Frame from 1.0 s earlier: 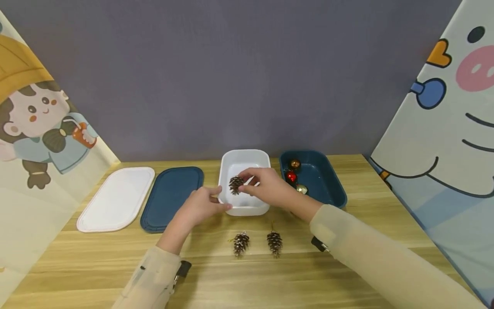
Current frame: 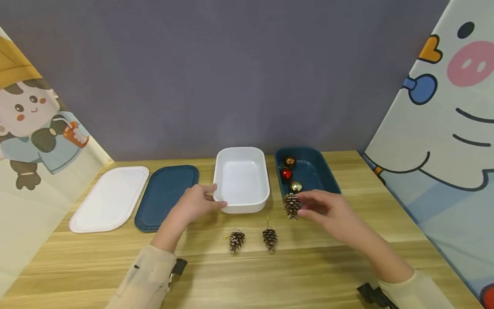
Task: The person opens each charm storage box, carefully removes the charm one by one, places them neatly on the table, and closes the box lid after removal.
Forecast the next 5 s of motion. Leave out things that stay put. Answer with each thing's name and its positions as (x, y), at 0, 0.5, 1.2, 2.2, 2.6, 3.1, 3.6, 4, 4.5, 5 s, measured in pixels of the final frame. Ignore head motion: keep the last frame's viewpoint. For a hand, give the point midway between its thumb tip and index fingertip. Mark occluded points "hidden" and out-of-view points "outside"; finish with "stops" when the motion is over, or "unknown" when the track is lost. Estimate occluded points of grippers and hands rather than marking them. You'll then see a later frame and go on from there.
brown pine cone: (292, 205) (308, 222) (307, 235) (301, 236) stops
left hand: (222, 195) (222, 195) (222, 194) (222, 194) (222, 193) (222, 194) (222, 195) (230, 192) (285, 184) (304, 187)
right hand: (299, 207) (314, 223) (312, 237) (306, 241) (310, 240) (311, 237) (332, 184) (329, 187) stops

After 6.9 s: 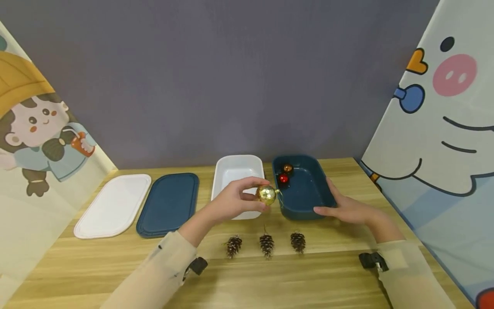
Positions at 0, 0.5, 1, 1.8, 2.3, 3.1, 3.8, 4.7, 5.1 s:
gold ball ornament: (266, 195) (227, 234) (227, 272) (229, 284) stops
red ball ornament: (283, 179) (283, 179) (283, 179) (283, 179) (283, 179) (283, 179) (283, 179) (290, 180) (292, 170)
left hand: (271, 196) (236, 236) (235, 278) (238, 292) (234, 286) (270, 186) (289, 175) (294, 181) (298, 172)

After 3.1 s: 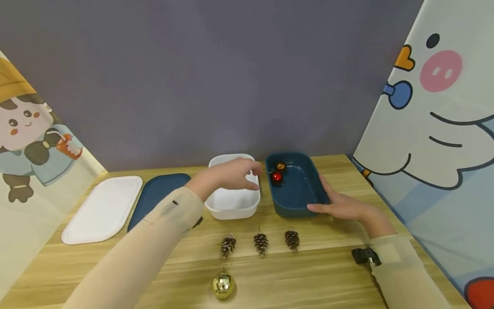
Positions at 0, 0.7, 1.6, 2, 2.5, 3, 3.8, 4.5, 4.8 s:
red ball ornament: (276, 178) (276, 178) (283, 178) (285, 168) (278, 171) (266, 189) (259, 216) (262, 249) (264, 264)
left hand: (263, 185) (282, 174) (287, 179) (291, 170) (287, 172) (276, 192) (267, 219) (267, 257) (270, 273)

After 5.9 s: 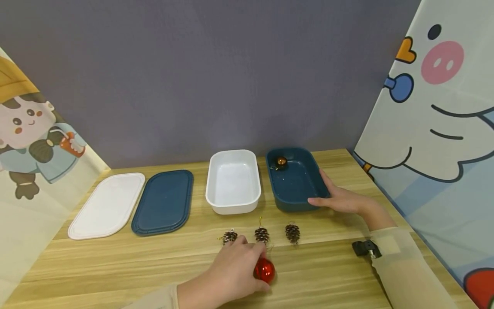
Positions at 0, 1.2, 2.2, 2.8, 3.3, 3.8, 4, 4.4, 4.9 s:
left hand: (271, 282) (270, 277) (271, 210) (282, 164) (285, 158) (290, 164) (286, 166) (289, 173) (294, 164)

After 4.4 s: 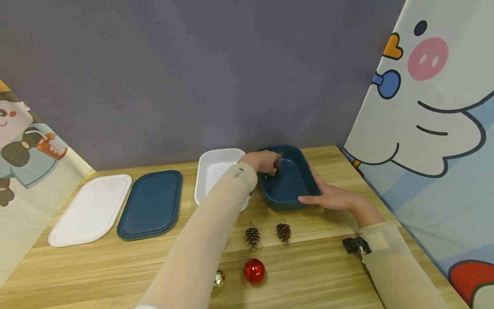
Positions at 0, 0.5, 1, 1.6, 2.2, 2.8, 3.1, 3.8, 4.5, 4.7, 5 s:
copper ball ornament: (275, 162) (277, 163) (273, 155) (269, 157) (266, 173) (273, 192) (276, 199) (284, 232) (288, 260) (289, 263) (289, 264)
left hand: (280, 171) (285, 163) (278, 159) (276, 163) (274, 174) (278, 196) (282, 204) (289, 237) (293, 266) (293, 269) (294, 272)

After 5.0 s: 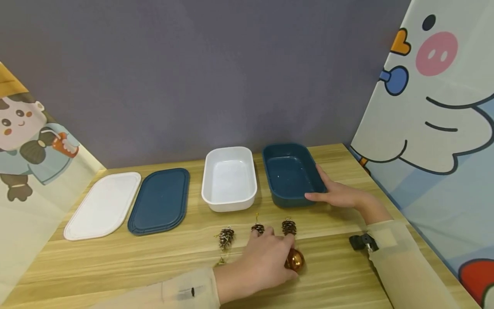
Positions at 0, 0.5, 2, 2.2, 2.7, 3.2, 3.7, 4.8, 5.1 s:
left hand: (299, 268) (302, 266) (300, 260) (303, 260) (301, 262) (307, 267) (306, 265) (307, 259) (297, 241)

